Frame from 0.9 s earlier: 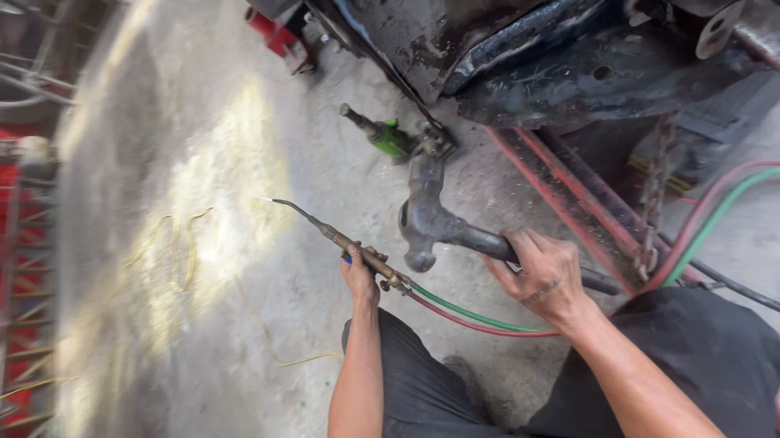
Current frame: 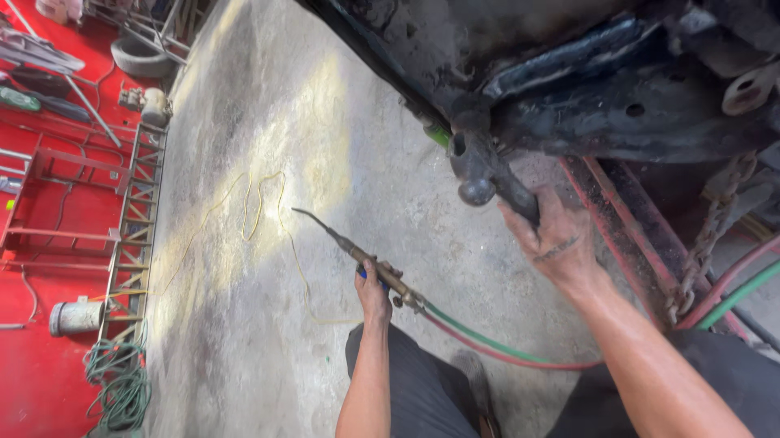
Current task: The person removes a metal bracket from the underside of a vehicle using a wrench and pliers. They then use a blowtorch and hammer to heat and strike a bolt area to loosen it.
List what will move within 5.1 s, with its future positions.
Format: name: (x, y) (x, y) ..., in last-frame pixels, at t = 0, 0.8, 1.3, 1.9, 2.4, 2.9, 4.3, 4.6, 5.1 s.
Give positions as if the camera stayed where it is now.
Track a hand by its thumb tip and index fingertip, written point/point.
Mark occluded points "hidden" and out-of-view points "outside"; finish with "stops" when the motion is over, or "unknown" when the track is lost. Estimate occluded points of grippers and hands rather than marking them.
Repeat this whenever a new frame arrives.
ball-peen hammer: (497, 174) (518, 195) (503, 169) (509, 197) (517, 269) (531, 278) (547, 266) stops
brass gas torch with hoses: (360, 255) (368, 249) (366, 251) (365, 252) (391, 282) (436, 265) (496, 252) (497, 244) (528, 236)
small blue lighter: (362, 273) (371, 267) (369, 268) (369, 270) (394, 306) (434, 284) (484, 269) (487, 262) (518, 269)
left hand: (365, 262)/(375, 259) (375, 256)/(385, 253) (374, 257)/(384, 254) (373, 259)/(382, 254) (403, 295)/(411, 290) (443, 273)/(453, 268) (493, 257)/(509, 260) (489, 244)/(508, 245) (533, 271)/(536, 272)
right hand: (504, 211)/(529, 201) (513, 223)/(539, 214) (499, 203)/(521, 205) (507, 232)/(521, 230) (516, 275)/(526, 268) (540, 314)/(526, 290) (500, 333)/(512, 311) (499, 320)/(504, 303) (516, 306)/(518, 294)

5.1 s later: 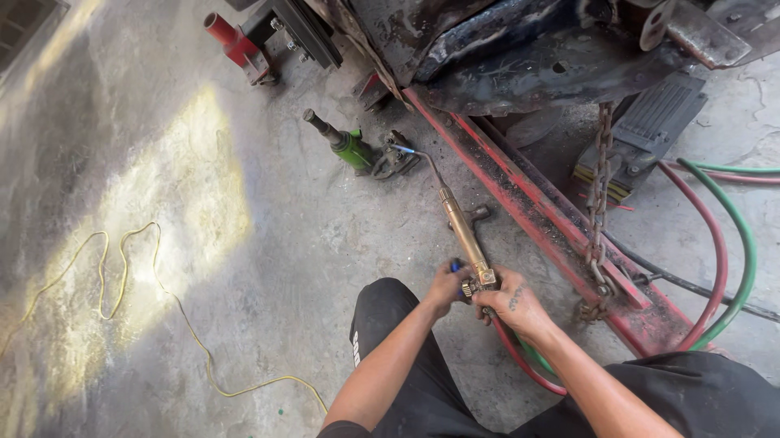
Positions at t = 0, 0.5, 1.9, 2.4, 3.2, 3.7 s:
brass gas torch with hoses: (463, 231) (458, 230) (444, 255) (487, 425) hidden hidden
small blue lighter: (456, 268) hidden hidden outside outside outside
left hand: (469, 266)/(471, 267) (479, 310)/(479, 303) (475, 310)/(472, 301) outside outside outside
right hand: (475, 295)/(472, 284) (474, 294)/(470, 283) (471, 321)/(466, 306) outside unknown

